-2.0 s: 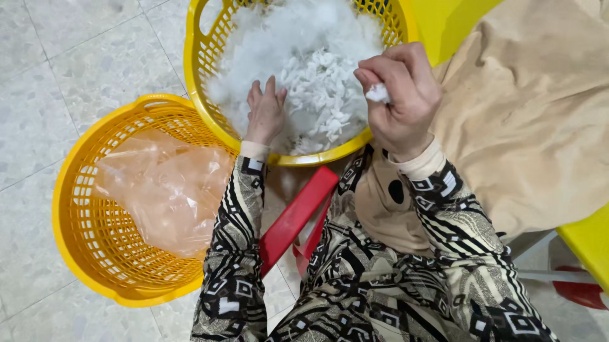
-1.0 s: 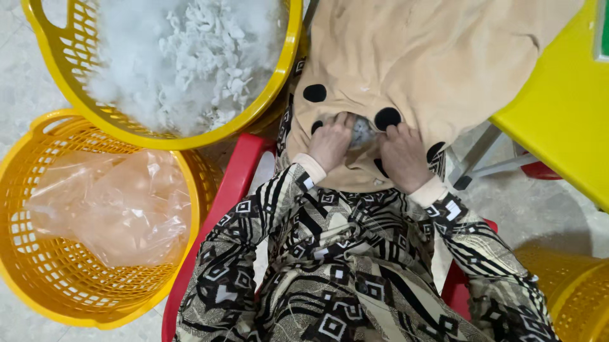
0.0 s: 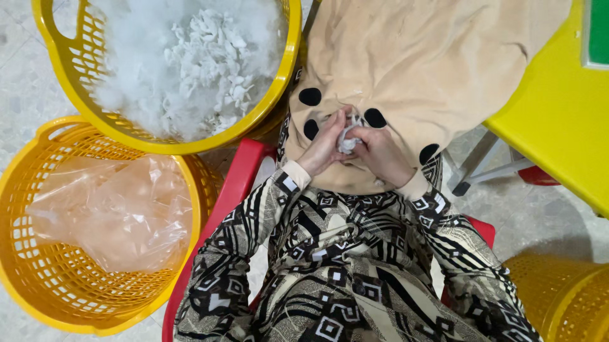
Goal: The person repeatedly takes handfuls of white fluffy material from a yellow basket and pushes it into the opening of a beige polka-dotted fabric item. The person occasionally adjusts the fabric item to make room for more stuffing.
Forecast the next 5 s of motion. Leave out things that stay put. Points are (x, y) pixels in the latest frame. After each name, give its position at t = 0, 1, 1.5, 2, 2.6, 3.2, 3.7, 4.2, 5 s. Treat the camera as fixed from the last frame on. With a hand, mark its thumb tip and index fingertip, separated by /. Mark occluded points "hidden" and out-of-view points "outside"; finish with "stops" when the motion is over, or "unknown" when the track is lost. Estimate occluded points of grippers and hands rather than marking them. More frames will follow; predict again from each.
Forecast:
beige fabric cover with black dots: (404, 76) (404, 76) (404, 76) (404, 76) (375, 22) (374, 52) (390, 21) (402, 13) (424, 2)
white stuffing clump: (348, 141) (273, 60) outside hidden hidden hidden hidden hidden hidden
left hand: (340, 113)/(354, 111) (259, 51)/(260, 51) (164, 45)/(187, 49) (120, 11)/outside outside outside unknown
right hand: (352, 146)/(345, 137) (266, 75)/(265, 41) outside (258, 47)/outside (390, 87)/(398, 79) outside outside outside outside

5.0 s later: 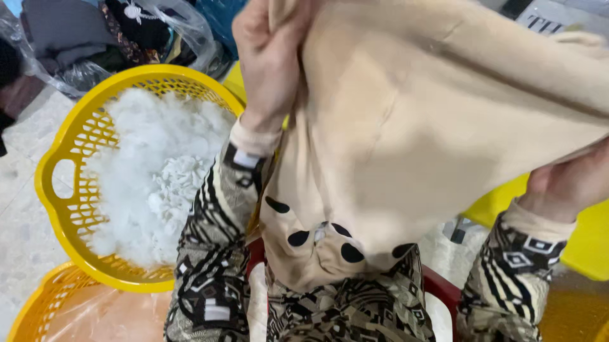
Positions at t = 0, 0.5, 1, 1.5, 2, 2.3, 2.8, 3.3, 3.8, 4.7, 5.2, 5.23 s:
beige fabric cover with black dots: (390, 133) (374, 143) (395, 137) (391, 140) (397, 151) (394, 168) (396, 168) (401, 166) (396, 144) stops
white stuffing clump: hidden hidden hidden hidden hidden hidden hidden (345, 223) (361, 239) (271, 160) hidden hidden
left hand: (297, 4)/(298, 10) (332, 73)/(310, 56) unknown
right hand: (556, 84)/(549, 70) (449, 119)/(472, 104) (532, 71)/(527, 77) (421, 159)/(423, 149) (415, 185)/(419, 173) (397, 250)/(392, 239) (403, 254)/(404, 246) (384, 261)/(397, 251) (387, 233)/(369, 217) (281, 163)/(279, 156) (253, 178)/(238, 139) (256, 178)/(243, 140)

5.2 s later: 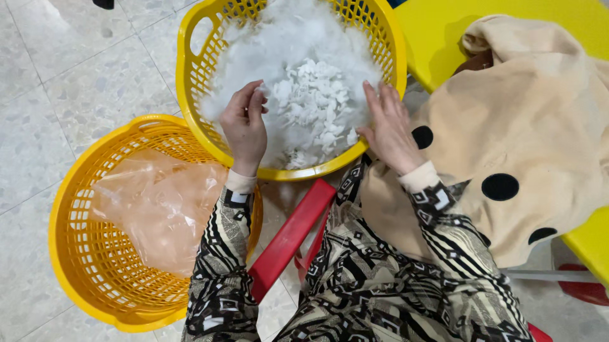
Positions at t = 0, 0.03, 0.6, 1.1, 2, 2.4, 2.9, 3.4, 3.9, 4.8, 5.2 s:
white stuffing clump: hidden hidden hidden hidden (444, 206) (457, 202) (387, 158) (362, 92) hidden hidden hidden
left hand: (261, 92)/(262, 82) (264, 93)/(264, 82) (426, 202)/(428, 182) (415, 192)/(419, 188) (416, 219)/(424, 171) (408, 224)/(407, 170) (378, 141)/(376, 137) (230, 79)/(234, 79) (303, 118)/(281, 70) (389, 198)/(391, 184) (379, 186)/(391, 166)
right hand: (362, 129)/(371, 82) (367, 130)/(379, 84) (461, 203)/(456, 191) (441, 222)/(462, 205) (444, 216)/(450, 205) (468, 204)/(466, 196) (391, 158)/(390, 147) (352, 102)/(355, 82) (396, 152)/(404, 118) (437, 192)/(456, 169) (415, 203)/(414, 202)

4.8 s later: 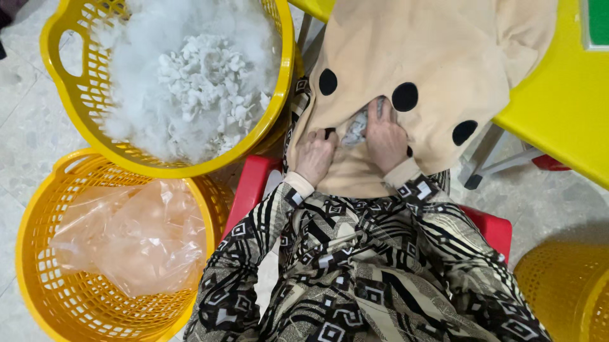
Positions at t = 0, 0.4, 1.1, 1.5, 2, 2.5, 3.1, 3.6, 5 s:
beige fabric cover with black dots: (419, 76) (418, 77) (416, 70) (416, 70) (416, 70) (416, 70) (416, 70) (416, 80) (418, 56)
white stuffing clump: hidden hidden (364, 127) (382, 115) (255, 133) (215, 80) hidden hidden hidden
left hand: (332, 152)/(329, 138) (318, 143)/(320, 120) (353, 125)/(360, 124) (260, 89)/(259, 83) (249, 122)/(248, 91) (138, 101)/(137, 91) (227, 114)/(216, 95) (336, 151)/(326, 108) (355, 140)/(367, 103)
right hand: (368, 129)/(377, 100) (355, 147)/(355, 146) (362, 146)/(363, 141) (371, 138)/(374, 136) (277, 163)/(261, 156) (204, 98)/(193, 91) (334, 153)/(332, 147) (352, 140)/(359, 125) (358, 133)/(369, 115)

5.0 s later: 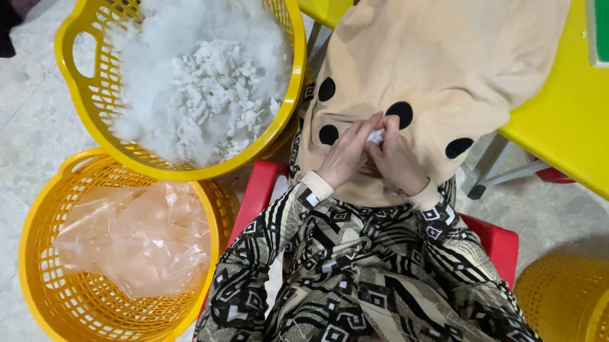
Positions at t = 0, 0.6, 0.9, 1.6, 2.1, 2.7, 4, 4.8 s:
beige fabric cover with black dots: (423, 81) (423, 81) (423, 81) (423, 81) (423, 81) (423, 81) (432, 90) (404, 76)
white stuffing clump: (376, 137) (341, 116) (262, 94) (197, 25) (184, 107) hidden hidden hidden
left hand: (364, 149)/(377, 114) (348, 118)/(353, 113) (275, 97)/(278, 86) (186, 111)/(168, 100) (178, 115)/(175, 104) (209, 111)/(167, 65) (340, 178)/(343, 127) (221, 84)/(221, 83)
right hand: (367, 142)/(379, 125) (367, 146)/(367, 145) (327, 122)/(328, 87) (204, 35)/(188, 17) (192, 72)/(195, 73) (225, 66)/(209, 22) (374, 149)/(374, 140) (314, 97)/(308, 91)

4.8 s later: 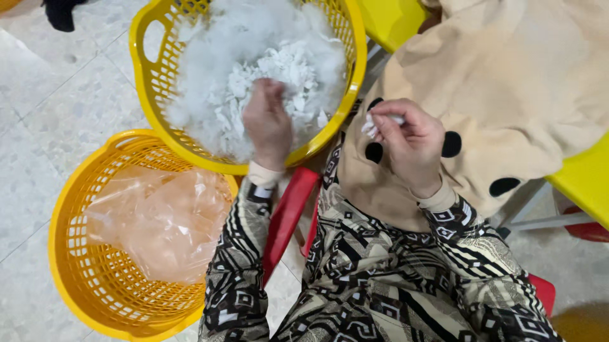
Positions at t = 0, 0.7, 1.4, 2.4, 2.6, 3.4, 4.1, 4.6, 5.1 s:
beige fabric cover with black dots: (481, 105) (481, 105) (477, 115) (448, 90) (448, 90) (448, 90) (467, 90) (462, 98) (471, 93)
white stuffing clump: hidden hidden (409, 149) (256, 85) (263, 89) hidden hidden hidden hidden
left hand: (284, 90)/(283, 90) (305, 101)/(273, 63) (380, 181)/(369, 134) (238, 83)/(237, 74) (245, 90)/(240, 87) (228, 107)/(231, 93) (387, 151)/(397, 139) (370, 181)/(369, 129) (369, 187)/(366, 131)
right hand: (379, 115)/(375, 109) (395, 109)/(397, 83) (408, 159)/(406, 148) (280, 86)/(278, 88) (277, 78)/(278, 78) (301, 30)/(301, 26) (400, 146)/(411, 124) (391, 147)/(392, 146) (406, 146)/(400, 138)

